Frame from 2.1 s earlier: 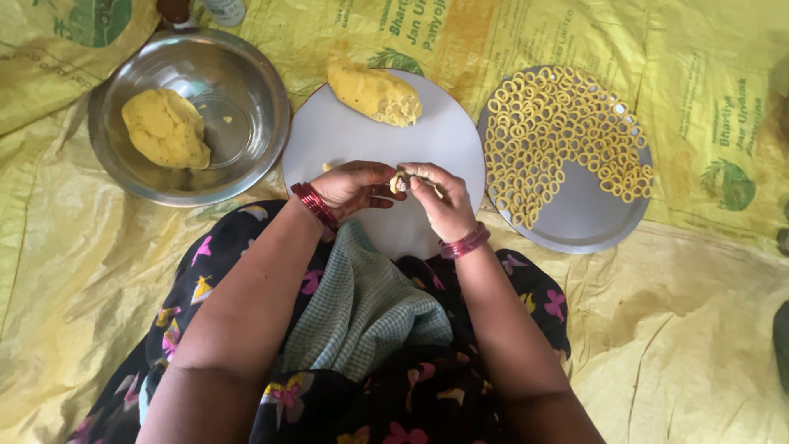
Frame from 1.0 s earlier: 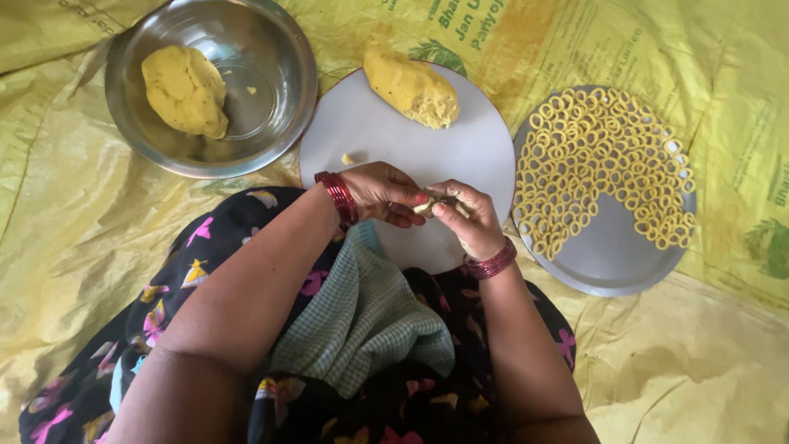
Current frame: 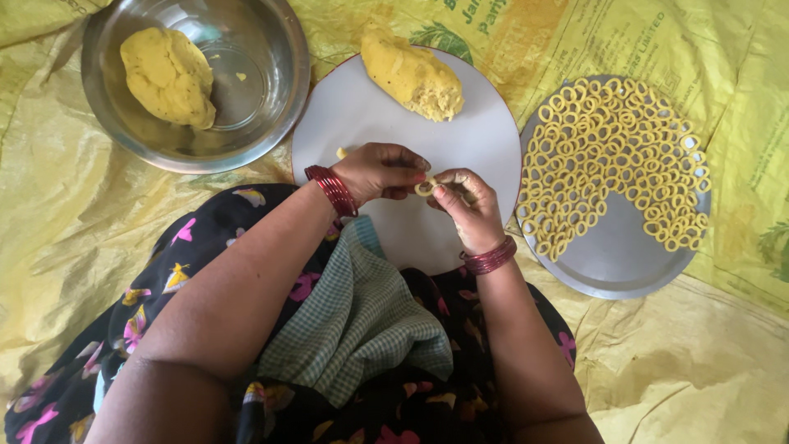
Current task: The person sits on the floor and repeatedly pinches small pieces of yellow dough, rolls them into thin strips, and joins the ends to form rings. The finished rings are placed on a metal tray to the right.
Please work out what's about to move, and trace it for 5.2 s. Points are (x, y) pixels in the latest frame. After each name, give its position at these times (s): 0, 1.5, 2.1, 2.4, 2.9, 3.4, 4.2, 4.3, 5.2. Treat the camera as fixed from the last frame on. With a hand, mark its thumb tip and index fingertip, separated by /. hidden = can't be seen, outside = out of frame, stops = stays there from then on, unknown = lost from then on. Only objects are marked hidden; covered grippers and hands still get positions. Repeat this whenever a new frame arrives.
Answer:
small yellow dough piece: (425, 187) hidden (470, 161) hidden hidden hidden hidden hidden hidden
left hand: (421, 171)/(425, 169) (387, 132)/(385, 141) (354, 108)/(352, 109) (340, 93)/(340, 104) (346, 100)/(341, 103) (344, 96)/(347, 112) (357, 109)/(346, 106) (353, 104)/(350, 103) (345, 113)/(347, 106)
right hand: (441, 190)/(438, 180) (421, 179)/(462, 158) (447, 170)/(490, 152) (404, 185)/(439, 153) (396, 195)/(429, 163) (417, 194)/(456, 165) stops

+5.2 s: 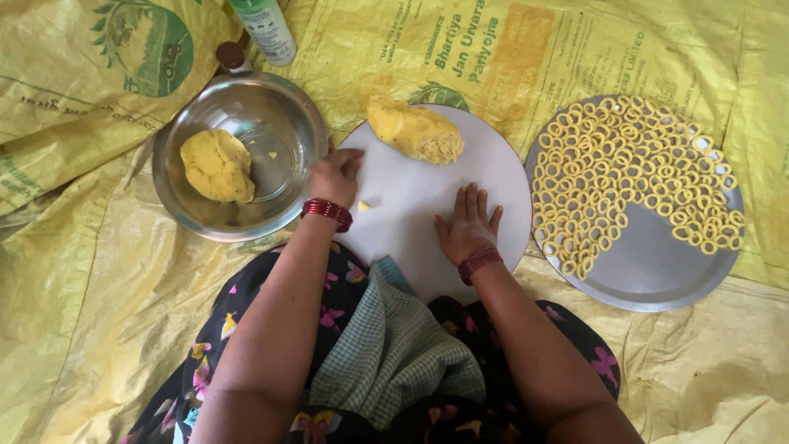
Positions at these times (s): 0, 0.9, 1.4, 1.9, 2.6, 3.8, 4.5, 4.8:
small yellow dough piece: hidden hidden hidden hidden (462, 184) (446, 191) (461, 190) (458, 192)
left hand: (354, 160)/(354, 154) (351, 178)/(354, 159) (349, 178)/(352, 153) (353, 167)/(368, 150) (366, 167)/(364, 163) (352, 159)/(331, 137) (355, 161)/(343, 146) (356, 163)/(346, 148)
right hand: (436, 219)/(466, 187) (440, 213)/(477, 181) (436, 213)/(472, 181) (459, 199)/(499, 178) (417, 219)/(448, 184) (415, 235)/(447, 200) (430, 233)/(466, 201) (434, 229)/(472, 202)

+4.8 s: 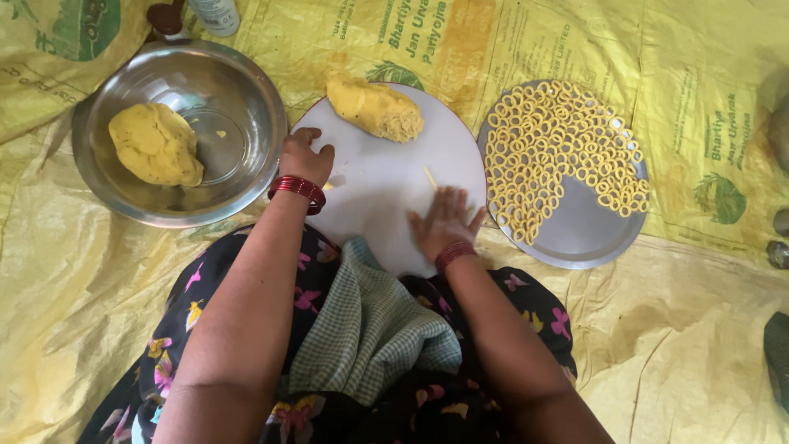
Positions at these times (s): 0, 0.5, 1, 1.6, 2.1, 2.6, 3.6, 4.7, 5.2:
small yellow dough piece: (430, 179) (402, 191) (423, 180) (431, 188) (430, 183) (433, 185) (404, 202) (415, 185) (414, 192)
left hand: (328, 148)/(316, 133) (332, 151)/(323, 136) (331, 150)/(330, 147) (325, 139)/(322, 144) (345, 161)/(340, 162) (348, 155)/(339, 171) (387, 194)/(392, 214) (411, 197)/(410, 187) (412, 205)/(407, 192)
right hand: (410, 214)/(443, 188) (368, 254)/(387, 214) (403, 207)/(426, 175) (448, 214)/(468, 175) (416, 216)/(441, 185) (426, 212)/(447, 184) (424, 204)/(419, 202) (420, 203)/(419, 197) (427, 207)/(424, 193)

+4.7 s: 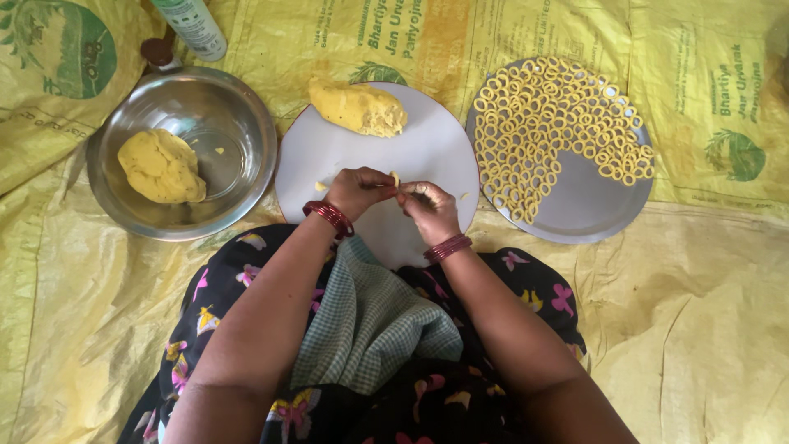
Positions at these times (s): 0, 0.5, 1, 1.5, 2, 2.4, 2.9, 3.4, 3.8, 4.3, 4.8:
small yellow dough piece: (396, 180) (396, 187) (388, 185) (379, 183) (379, 186) (379, 179) (377, 186) (387, 197) (391, 198) (421, 182) (563, 199)
left hand: (392, 192)/(392, 183) (394, 200)/(389, 188) (387, 191)/(390, 189) (372, 169)/(385, 181) (367, 162)/(383, 178) (375, 183)/(384, 179) (371, 171)/(381, 179) (385, 183)/(387, 196) (384, 181)/(387, 197) (382, 186)/(380, 194) (357, 168)/(359, 172)
right hand: (402, 197)/(400, 192) (410, 200)/(406, 187) (436, 186)/(431, 177) (429, 188)/(423, 182) (429, 190)/(422, 184) (427, 190)/(421, 184) (425, 191)/(418, 186) (399, 206)/(391, 178) (400, 201)/(398, 185) (428, 184)/(430, 170) (563, 192)/(566, 191)

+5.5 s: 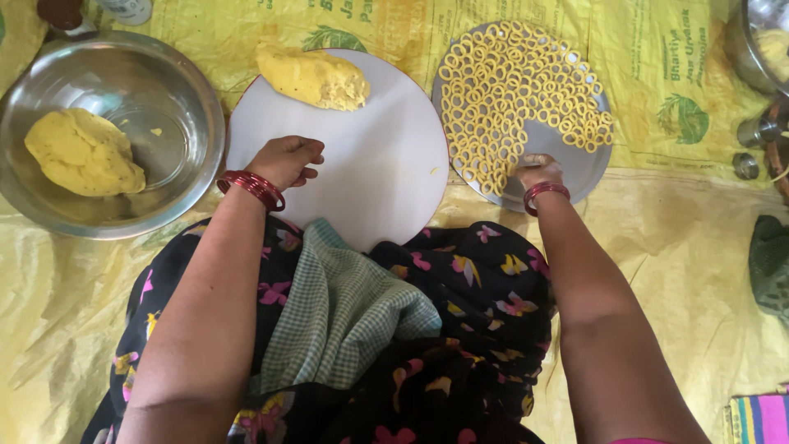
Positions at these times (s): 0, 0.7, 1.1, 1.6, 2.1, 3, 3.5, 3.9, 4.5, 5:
small yellow dough piece: (280, 169) (280, 169) (280, 169) (280, 169) (280, 169) (280, 169) (280, 169) (280, 169) (324, 166) hidden
left hand: (319, 145)/(321, 150) (288, 127)/(294, 131) (285, 127)/(290, 131) (288, 128)/(292, 133) (288, 129)/(293, 132) (286, 129)/(291, 133) (283, 127)/(288, 131) (230, 106)/(238, 104) (235, 111)/(243, 108) (249, 122)/(255, 119)
right hand: (512, 171)/(527, 160) (442, 170)/(435, 165) (454, 166)/(449, 160) (541, 157)/(539, 160) (514, 171)/(515, 163) (474, 164)/(479, 161) (470, 149)/(472, 151) (364, 150)/(356, 139) (322, 170)/(329, 159) (375, 183)/(372, 173)

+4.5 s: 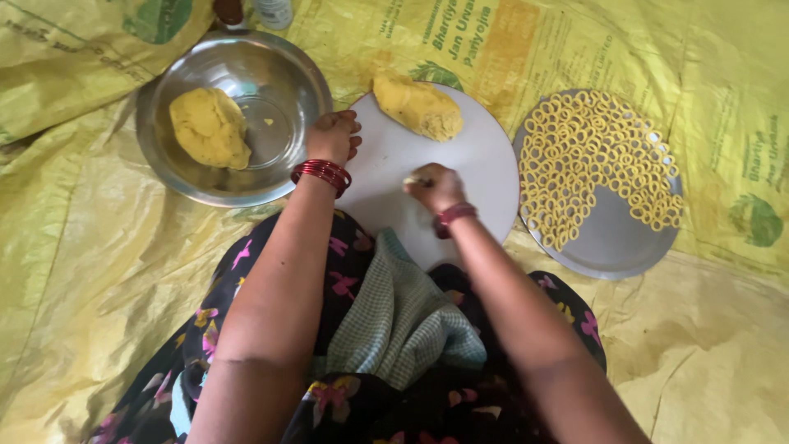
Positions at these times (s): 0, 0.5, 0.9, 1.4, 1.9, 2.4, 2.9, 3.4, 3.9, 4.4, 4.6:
small yellow dough piece: (411, 183) hidden hidden hidden (471, 198) (465, 196) (466, 193) (463, 193) (460, 193) stops
left hand: (350, 116)/(355, 115) (358, 128)/(362, 126) (360, 132)/(364, 132) (363, 133)/(367, 134) (367, 135)/(370, 137) (370, 136)/(372, 138) (378, 142)/(370, 145) (375, 137)/(369, 155) (377, 147)/(370, 145) (375, 137)/(373, 159) (370, 139)/(372, 145)
right hand: (405, 186)/(413, 177) (449, 209)/(448, 199) (467, 198)/(466, 194) (443, 211)/(475, 188) (452, 204)/(488, 185) (446, 203)/(484, 181) (444, 203)/(478, 175) (436, 208)/(472, 175) (432, 207)/(463, 172) (508, 173)/(476, 164) (517, 174)/(494, 174)

